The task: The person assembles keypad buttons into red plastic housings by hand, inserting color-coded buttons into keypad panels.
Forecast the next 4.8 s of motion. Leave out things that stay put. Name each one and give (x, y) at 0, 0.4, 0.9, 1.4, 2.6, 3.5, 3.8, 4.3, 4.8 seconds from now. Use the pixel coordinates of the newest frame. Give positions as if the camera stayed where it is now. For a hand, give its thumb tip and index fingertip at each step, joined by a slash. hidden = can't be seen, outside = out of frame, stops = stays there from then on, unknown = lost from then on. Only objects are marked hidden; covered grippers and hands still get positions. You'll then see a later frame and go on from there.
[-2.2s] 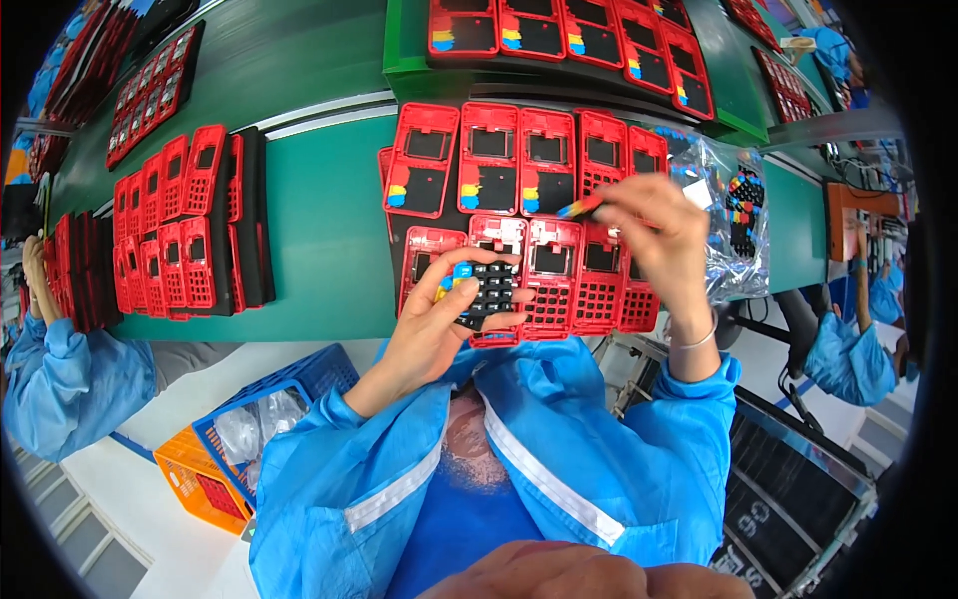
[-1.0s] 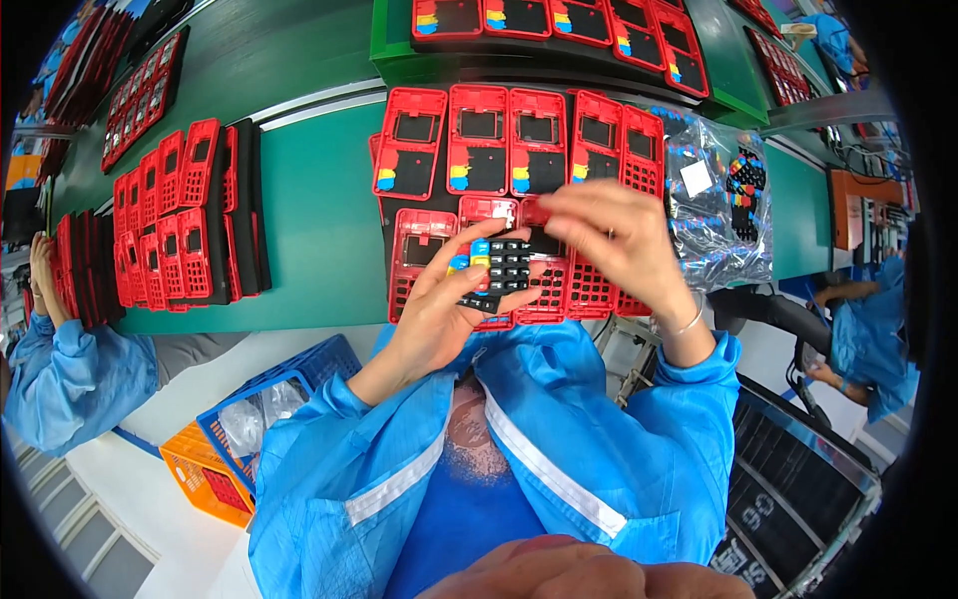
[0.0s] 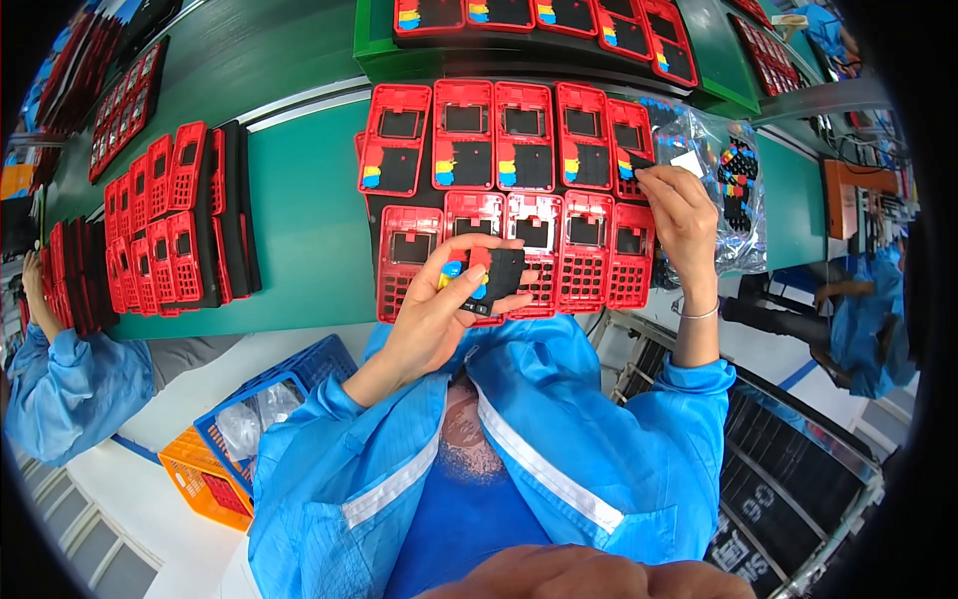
stack of black keypads with colored buttons: (486, 277) (488, 278) (490, 282) (485, 281) (369, 312) (380, 323) (356, 319) (395, 307) (385, 323)
black keypad with colored buttons: hidden hidden hidden hidden (491, 234) (409, 291) (406, 295) (408, 291) (411, 286)
left hand: (480, 267)/(496, 242) (482, 268)/(499, 241) (483, 271)/(500, 243) (478, 271)/(495, 242) (382, 311)/(374, 285) (413, 310)/(387, 284) (314, 330)/(349, 265) (397, 327)/(395, 260) (386, 318)/(382, 299)
right hand: (648, 192)/(643, 174) (649, 203)/(644, 185) (641, 194)/(638, 175) (547, 204)/(548, 174) (488, 253)/(486, 232) (432, 295)/(411, 267) (430, 315)/(410, 284) (425, 332)/(399, 307) (495, 299)/(493, 291)

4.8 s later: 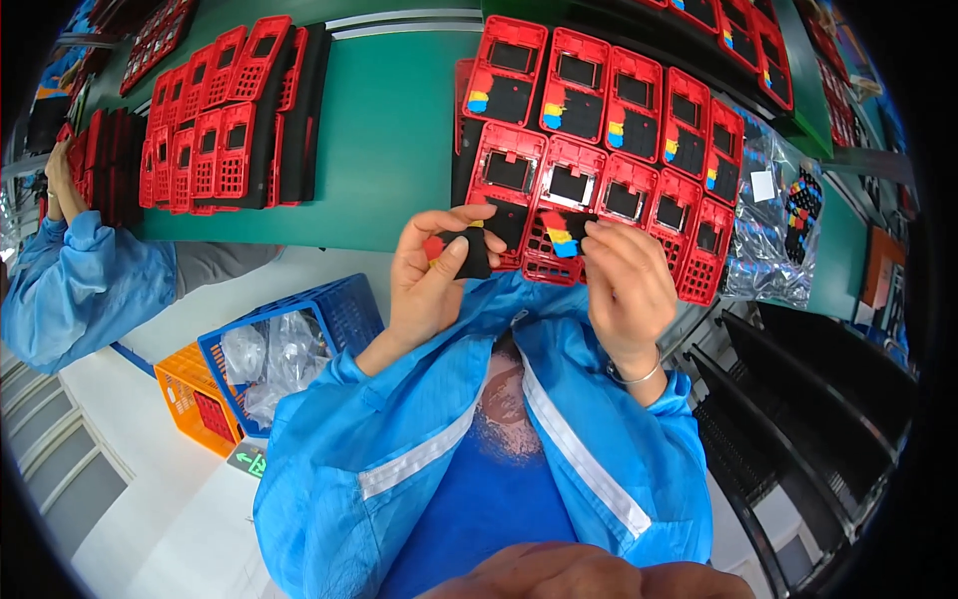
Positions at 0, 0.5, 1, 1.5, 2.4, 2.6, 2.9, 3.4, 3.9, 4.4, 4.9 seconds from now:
stack of black keypads with colored buttons: (458, 253) (472, 254) (491, 260) (485, 251) hidden hidden hidden hidden hidden hidden hidden
black keypad with colored buttons: (570, 232) (560, 233) (555, 234) (546, 238) hidden hidden hidden (546, 230) stops
black keypad with colored buttons: hidden hidden hidden hidden (627, 265) (605, 256) (604, 251) hidden hidden hidden hidden
black keypad with colored buttons: hidden hidden hidden hidden hidden hidden hidden hidden (800, 194) (787, 216) (673, 254)
left hand: (460, 248)/(461, 227) (470, 249)/(478, 245) (490, 254)/(511, 255) (475, 250)/(493, 253) (541, 273)/(571, 235) (541, 270)/(570, 235) (548, 270)/(573, 226) (594, 281)/(627, 245) stops
right hand: (579, 255)/(583, 244) (574, 260)/(567, 240) (569, 267)/(561, 250) (556, 263)/(557, 242) (641, 265)/(651, 247) (622, 255)/(630, 238) (620, 248)/(628, 232) (781, 215)/(787, 210) (799, 196)/(804, 189) (786, 227)/(796, 211) (650, 297)/(653, 269)

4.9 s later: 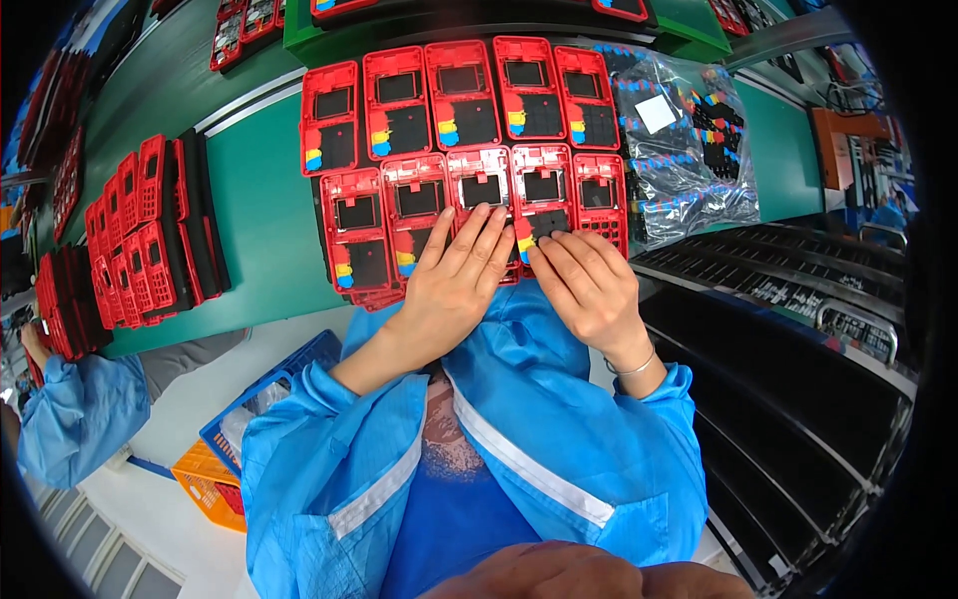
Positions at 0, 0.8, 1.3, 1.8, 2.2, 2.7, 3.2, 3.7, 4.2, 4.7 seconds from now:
black keypad with colored buttons: hidden hidden (705, 105) (661, 173) (599, 233) (600, 241) (599, 242) (599, 247) hidden hidden
left hand: (489, 275)/(507, 229) (535, 282)/(545, 227) (531, 268)/(558, 229) (538, 261)/(565, 237) (536, 281)/(562, 244) (532, 275)/(559, 233) (537, 274)/(562, 227) (539, 271)/(563, 224) (572, 274)/(603, 235) (570, 275)/(593, 230)
right hand: (552, 279)/(542, 250) (642, 181)/(638, 164) (704, 97)/(708, 93) (680, 178)/(673, 152) (608, 255)/(600, 236) (606, 271)/(596, 248) (591, 264)/(595, 238) (577, 274)/(588, 236) (618, 258)/(622, 232) (598, 267)/(602, 239)

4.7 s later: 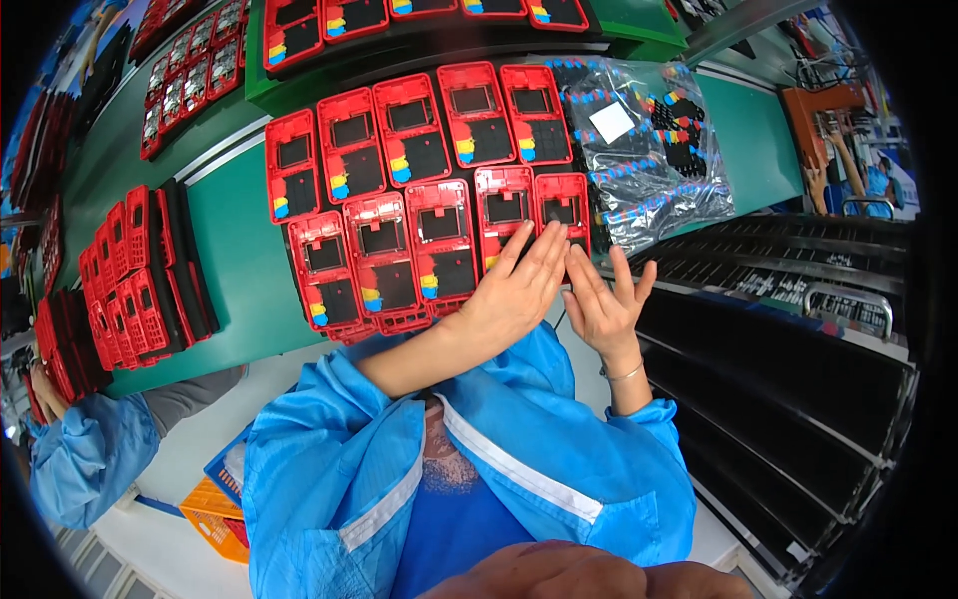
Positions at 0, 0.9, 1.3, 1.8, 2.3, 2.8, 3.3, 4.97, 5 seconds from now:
left hand: (541, 294)/(559, 247) (528, 195)/(505, 130) (521, 191)/(504, 132) (521, 192)/(502, 133) (449, 200)/(439, 144) (452, 216)/(435, 145) (420, 325)/(406, 257) (340, 221)/(309, 174) (342, 221)/(311, 175)
right hand: (569, 283)/(570, 255) (548, 155)/(553, 131) (537, 170)/(536, 135) (531, 170)/(528, 134) (513, 182)/(507, 137) (485, 301)/(466, 213) (453, 321)/(440, 264) (367, 212)/(363, 147) (362, 218)/(357, 154)

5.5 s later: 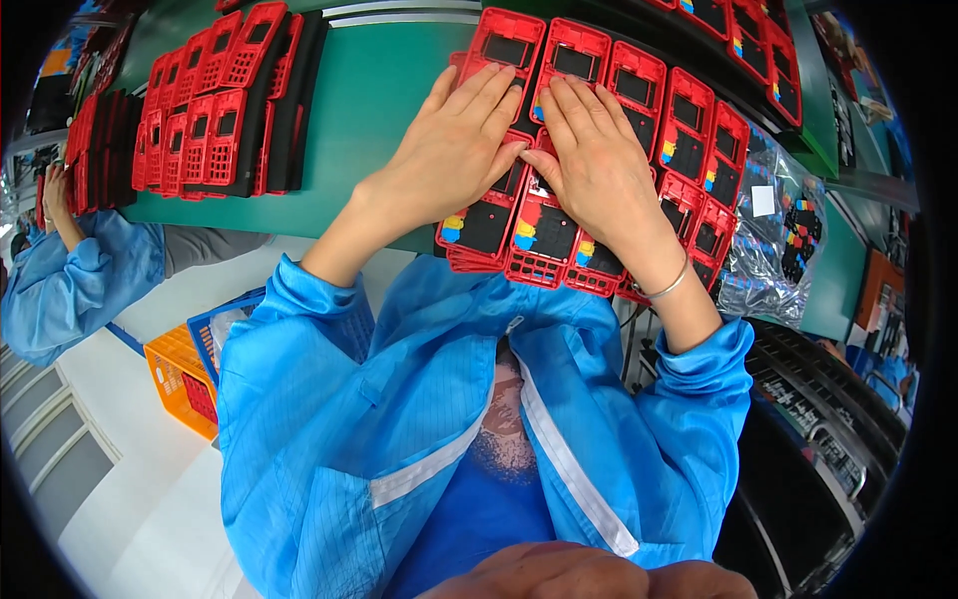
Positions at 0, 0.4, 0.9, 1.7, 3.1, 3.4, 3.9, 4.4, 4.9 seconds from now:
black foam tray of red phone housings: (596, 153) (596, 153) (596, 153) (598, 153) outside stops
left hand: (515, 145)/(516, 88) (481, 245)/(508, 196) (478, 262)/(497, 222) (466, 203)/(434, 140) outside outside (438, 10)/outside (468, 75)/(466, 36) (479, 84)/(475, 42)
right hand: (526, 149)/(548, 90) (533, 255)/(543, 178) (517, 281)/(522, 233) (699, 244)/(729, 225) (814, 78)/(824, 69) (817, 74)/(814, 60) (790, 223)/(789, 215) (755, 224)/(772, 212) (753, 224)/(772, 198)

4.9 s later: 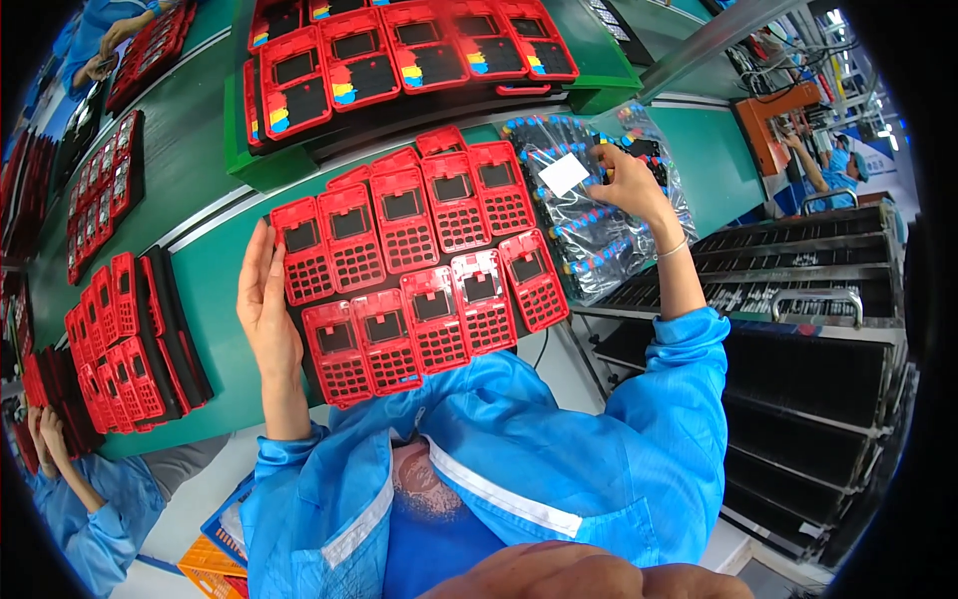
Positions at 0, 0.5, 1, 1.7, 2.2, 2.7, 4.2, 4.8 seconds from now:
stack of black keypads with colored buttons: (629, 156) (643, 154) (420, 257) (307, 321) (284, 348) (275, 340) (285, 335) (287, 333)
left hand: (275, 264)/(259, 227) (263, 280)/(245, 243) (413, 337)/(362, 238) (335, 331)/(311, 291) (305, 346)/(290, 324) (282, 332)/(277, 319) (295, 339)/(277, 301) (294, 342)/(274, 292)
right hand: (590, 193)/(596, 155) (632, 167)/(649, 120) (438, 280)/(411, 195) (332, 300)/(317, 284) (317, 283)/(314, 270) (337, 294)/(316, 282) (375, 255)/(364, 238) (379, 280)/(352, 267)

